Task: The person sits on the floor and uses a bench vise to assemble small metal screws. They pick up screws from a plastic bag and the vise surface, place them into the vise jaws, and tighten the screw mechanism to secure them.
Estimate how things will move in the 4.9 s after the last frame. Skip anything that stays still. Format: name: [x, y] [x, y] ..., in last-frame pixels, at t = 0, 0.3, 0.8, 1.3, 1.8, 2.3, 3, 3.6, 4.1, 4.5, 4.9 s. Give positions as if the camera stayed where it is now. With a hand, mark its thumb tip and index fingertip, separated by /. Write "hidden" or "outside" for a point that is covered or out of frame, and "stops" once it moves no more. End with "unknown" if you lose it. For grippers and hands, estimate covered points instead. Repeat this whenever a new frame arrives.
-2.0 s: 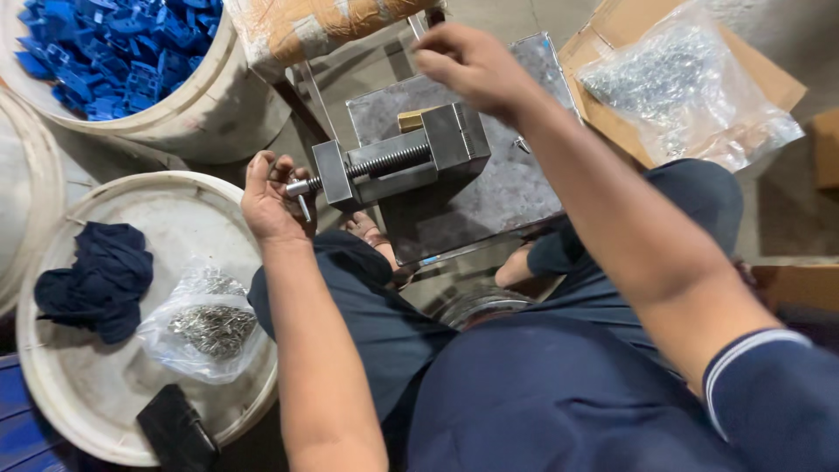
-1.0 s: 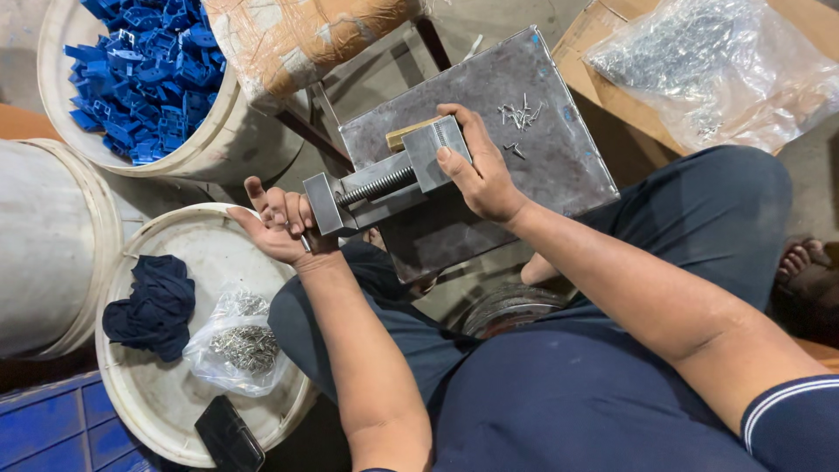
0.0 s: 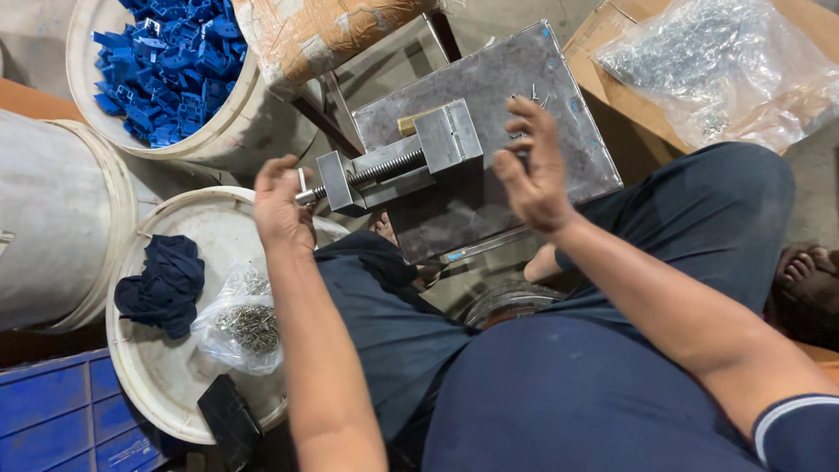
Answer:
vise screw with T-handle: [305, 195] [306, 198] [304, 197] [300, 193] [300, 193] [300, 193] [300, 193] [300, 193] [300, 193] [300, 193] [286, 184]
handful of small metal screws: hidden hidden hidden hidden [477, 182] [483, 184] [490, 187] [228, 323] hidden hidden hidden
left hand: [292, 161]/[286, 151] [285, 183]/[302, 179] [320, 209]/[284, 194] [431, 174]/[487, 178] [421, 152]/[490, 144] [433, 152]/[490, 150] [479, 144]/[497, 147] [193, 304]/[209, 297] [161, 303]/[191, 299] [249, 226]/[255, 217] [254, 168]/[260, 152]
right hand: [498, 156]/[516, 105] [525, 168]/[521, 135] [519, 181]/[513, 156] [470, 184]/[455, 81] [484, 201]/[461, 110] [552, 156]/[562, 102] [552, 138]/[550, 108] [545, 144]/[537, 133] [553, 140]/[547, 133] [537, 163]/[532, 143] [526, 162]/[520, 142]

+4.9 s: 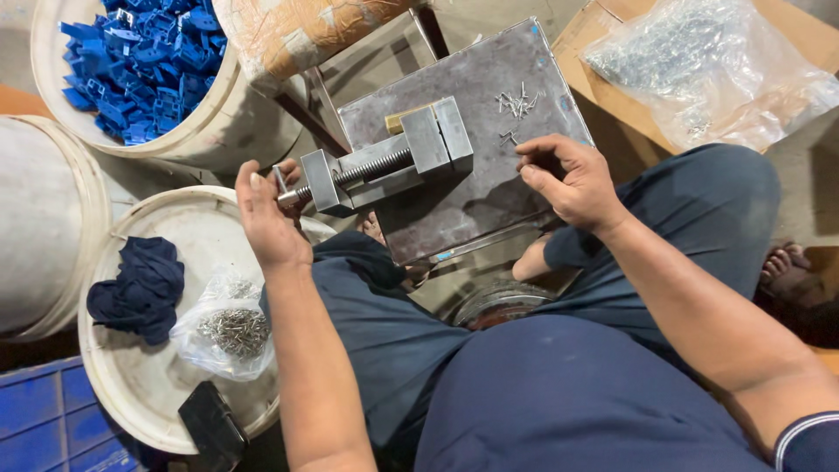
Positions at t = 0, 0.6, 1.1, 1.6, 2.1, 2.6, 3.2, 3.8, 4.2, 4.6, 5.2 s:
left hand: [251, 181]/[256, 163] [275, 216]/[275, 194] [287, 205]/[284, 188] [288, 202]/[287, 187] [279, 193]/[291, 179] [282, 194]/[287, 174] [275, 233]/[269, 226] [496, 200]/[486, 188] [505, 179]/[493, 169] [502, 179]/[489, 166] [486, 190]/[478, 174]
right hand: [528, 172]/[522, 153] [529, 172]/[523, 153] [529, 172]/[523, 154] [530, 173]/[524, 153] [528, 172]/[523, 154] [528, 173]/[522, 153] [548, 141]/[544, 127] [513, 130]/[520, 124] [551, 125]/[546, 116] [541, 140]/[540, 129] [523, 141]/[511, 131]

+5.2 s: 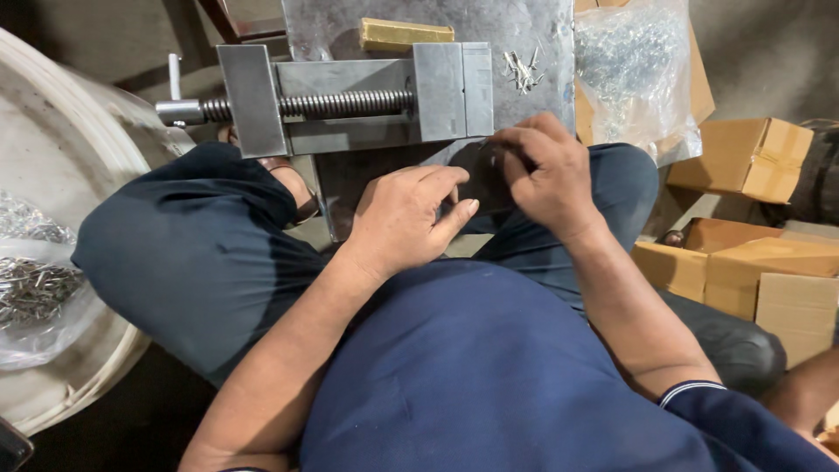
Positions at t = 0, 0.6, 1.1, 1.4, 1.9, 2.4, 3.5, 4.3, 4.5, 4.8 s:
small metal screw: hidden [496, 133] [468, 167] [466, 177] [463, 177] [512, 134] [494, 144] [483, 83] [465, 81] [459, 77]
left hand: [472, 205]/[464, 182] [472, 206]/[463, 180] [483, 203]/[462, 188] [460, 199]/[455, 193] [454, 201]/[447, 196] [222, 141]/[181, 82] [177, 141]/[140, 103] [204, 137]/[174, 116] [193, 135]/[161, 113] [188, 134]/[156, 113]
right hand: [507, 150]/[500, 135] [512, 144]/[511, 132] [479, 169]/[478, 163] [477, 182]/[477, 177] [471, 186]/[472, 179] [522, 139]/[521, 132] [508, 149]/[509, 141] [494, 92]/[500, 82] [476, 83]/[481, 71] [472, 86]/[472, 72]

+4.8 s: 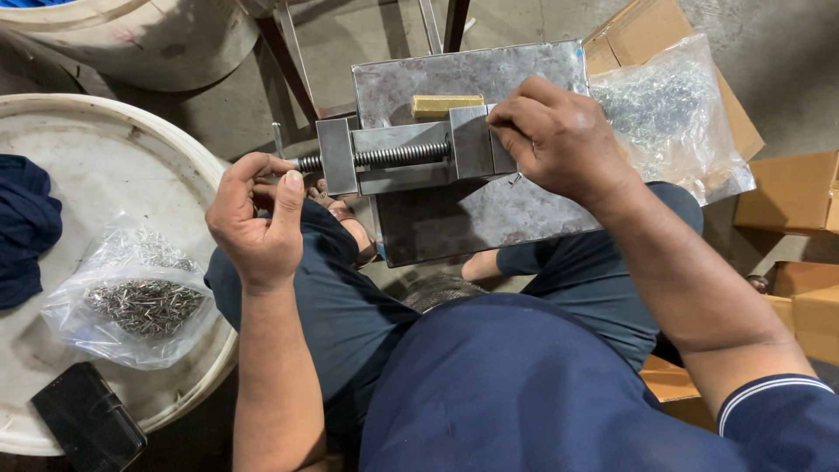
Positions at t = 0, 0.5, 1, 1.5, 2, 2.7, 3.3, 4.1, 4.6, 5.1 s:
small metal screw: hidden hidden hidden hidden [527, 171] [499, 211] [509, 128] hidden hidden hidden
small metal screw: hidden hidden hidden hidden hidden hidden hidden hidden [519, 177] [494, 223]
left hand: [294, 172]/[276, 159] [302, 208]/[296, 203] [509, 237]/[501, 227] [507, 244]/[500, 226] [505, 245]/[498, 225] [508, 230]/[497, 217] [503, 236]/[496, 211] [500, 236]/[493, 211] [502, 241]/[496, 214] [493, 231]/[491, 229]
right hand: [499, 129]/[498, 118] [550, 182]/[551, 171] [515, 187]/[532, 177] [550, 181]/[546, 164] [539, 178]/[536, 167] [511, 206]/[517, 202] [516, 133]/[522, 127] [543, 155]/[543, 147] [523, 185]/[526, 177] [505, 219]/[501, 217]

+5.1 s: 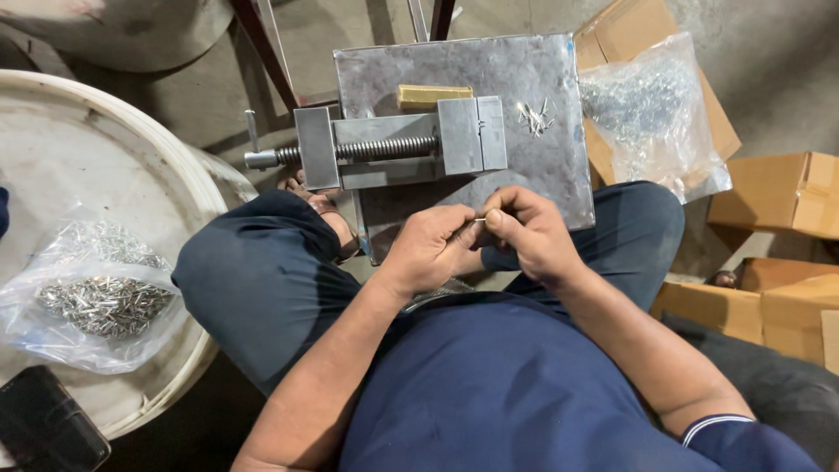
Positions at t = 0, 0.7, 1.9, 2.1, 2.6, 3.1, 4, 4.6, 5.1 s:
small pile of metal screws: [535, 118] hidden [538, 137] [521, 177] stops
small metal screw: [480, 219] [487, 119] hidden hidden hidden hidden hidden hidden hidden
small metal screw: hidden hidden hidden [545, 128] [545, 128] [551, 127] [485, 216] [490, 123] hidden
left hand: [479, 228]/[478, 226] [485, 235]/[484, 211] [479, 237]/[476, 213] [480, 237]/[476, 214] [493, 227]/[487, 208] [500, 226]/[492, 211] [483, 222]/[478, 230] [492, 233]/[484, 213] [489, 237]/[482, 217]
right hand: [491, 216]/[487, 213] [495, 119]/[504, 114] [496, 174]/[516, 105] [496, 215]/[513, 151] [572, 135]/[575, 127] [561, 139]/[565, 135] [502, 210]/[504, 204] [501, 124]/[503, 118] [553, 132]/[552, 125]

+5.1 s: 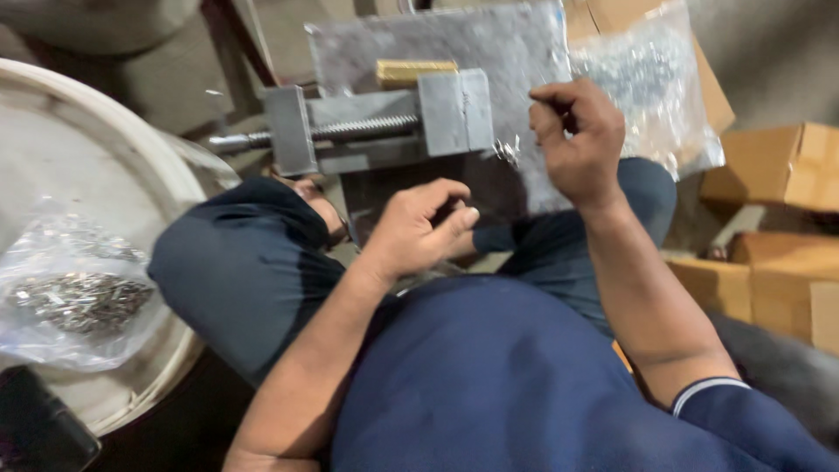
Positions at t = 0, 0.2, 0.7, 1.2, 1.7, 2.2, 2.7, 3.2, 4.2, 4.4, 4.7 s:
small pile of metal screws: [506, 152] [506, 152] [503, 152] [509, 121] [509, 121] [509, 121] [509, 121] [509, 121] hidden hidden hidden
small metal screw: hidden hidden hidden hidden hidden [500, 149] [505, 150] [465, 195] [466, 98] [464, 100] hidden
right hand: [536, 105]/[536, 96] [551, 141]/[552, 132] [510, 162]/[512, 146] [527, 128]/[527, 124] [535, 157]/[535, 145] [513, 159]/[509, 142] [516, 157]/[517, 147] [476, 198]/[476, 190] [478, 98]/[479, 92] [473, 100]/[474, 93] [501, 108]/[496, 94]

